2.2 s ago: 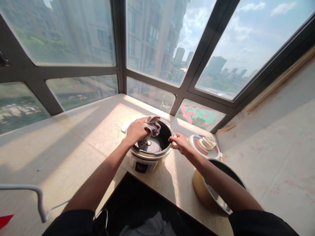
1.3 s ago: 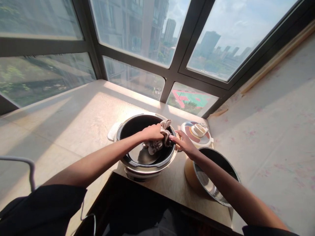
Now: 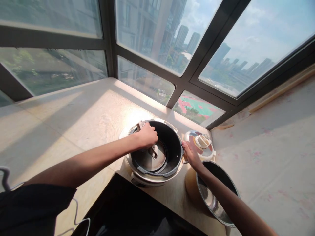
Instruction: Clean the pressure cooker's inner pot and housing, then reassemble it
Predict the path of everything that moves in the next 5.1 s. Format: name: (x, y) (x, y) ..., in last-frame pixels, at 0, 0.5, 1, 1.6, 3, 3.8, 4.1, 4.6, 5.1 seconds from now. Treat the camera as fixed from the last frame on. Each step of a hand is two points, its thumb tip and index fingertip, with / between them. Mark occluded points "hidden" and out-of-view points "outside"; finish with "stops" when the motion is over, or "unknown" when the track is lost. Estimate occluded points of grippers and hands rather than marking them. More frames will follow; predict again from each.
grey-beige cleaning cloth: (148, 139) (166, 135) (171, 152) (152, 159) (146, 153) (152, 139) (152, 144) (152, 155) (151, 143)
left hand: (149, 143)/(150, 146) (162, 132)/(170, 130) (171, 147)/(177, 142) (147, 158)/(152, 160) (145, 158)/(148, 156) (158, 137)/(157, 138) unknown

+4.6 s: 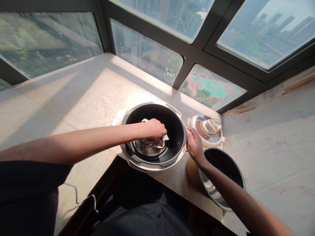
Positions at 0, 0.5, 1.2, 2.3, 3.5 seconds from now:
grey-beige cleaning cloth: (152, 141) (151, 128) (156, 151) (162, 134) (153, 128)
left hand: (156, 139)/(158, 137) (155, 125)/(154, 124) (160, 148)/(172, 148) (173, 137)/(170, 138) (161, 125)/(161, 125)

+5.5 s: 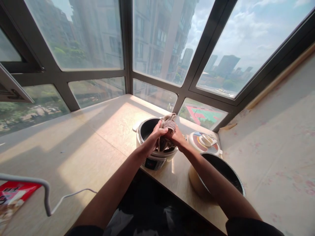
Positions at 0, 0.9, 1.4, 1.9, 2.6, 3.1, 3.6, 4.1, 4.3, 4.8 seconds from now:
grey-beige cleaning cloth: (167, 130) (156, 135) (150, 146) (162, 149) (157, 138) (148, 143) (166, 146) (152, 140) (146, 132) (159, 123)
right hand: (162, 133)/(164, 122) (155, 132)/(157, 129) (146, 148)/(145, 145) (166, 146)/(161, 147) (155, 134)/(153, 133) (148, 147)/(148, 151) (170, 143)/(164, 147) (146, 139)/(143, 135) (143, 128)/(143, 126) (159, 119)/(159, 115)

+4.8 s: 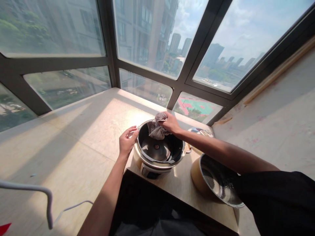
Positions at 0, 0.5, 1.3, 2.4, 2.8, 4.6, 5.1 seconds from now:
grey-beige cleaning cloth: (158, 127) (174, 137) (138, 126) (186, 149) (181, 171) (196, 199) (206, 203)
left hand: (138, 130)/(137, 130) (137, 130)/(137, 130) (134, 132)/(131, 127) (133, 130)/(131, 126) (134, 130)/(131, 126) (205, 216)/(194, 179) (217, 225)/(208, 189)
right hand: (159, 122)/(158, 117) (181, 136)/(174, 130) (144, 126)/(140, 124) (190, 149)/(182, 143) (193, 173)/(184, 160) (206, 203)/(199, 184) (212, 216)/(209, 189)

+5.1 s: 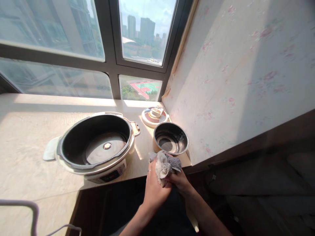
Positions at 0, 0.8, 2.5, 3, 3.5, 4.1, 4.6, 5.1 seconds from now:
grey-beige cleaning cloth: (165, 167) (196, 164) (170, 147) stops
metal inner pot: (170, 140) (172, 138) (167, 116) (88, 116) (70, 127) (91, 132) (86, 135) (99, 138)
left hand: (170, 178)/(160, 157) (163, 145)/(157, 134) (126, 131)/(119, 105) (32, 122)/(29, 102) outside/(21, 113) (62, 142)/(53, 128) (59, 148)/(53, 132) (70, 152)/(48, 141)
right hand: (163, 177)/(161, 156) (194, 164)/(196, 156) (197, 114)/(189, 114) (151, 95)/(129, 94) (120, 113)/(119, 114) (127, 122)/(132, 126) unknown

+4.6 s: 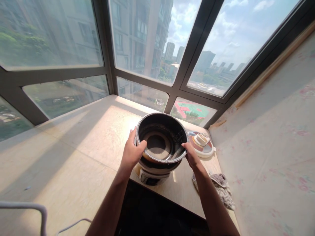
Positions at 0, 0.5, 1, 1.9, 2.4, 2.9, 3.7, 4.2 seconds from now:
metal inner pot: (161, 140) (160, 143) (158, 146) (157, 148) (157, 147) (151, 150) stops
left hand: (144, 141)/(142, 128) (143, 145)/(133, 132) (143, 149)/(135, 135) (140, 146)/(137, 136) (139, 147)/(136, 136) (138, 144)/(135, 136) (135, 140)/(128, 136) (135, 140)/(128, 137)

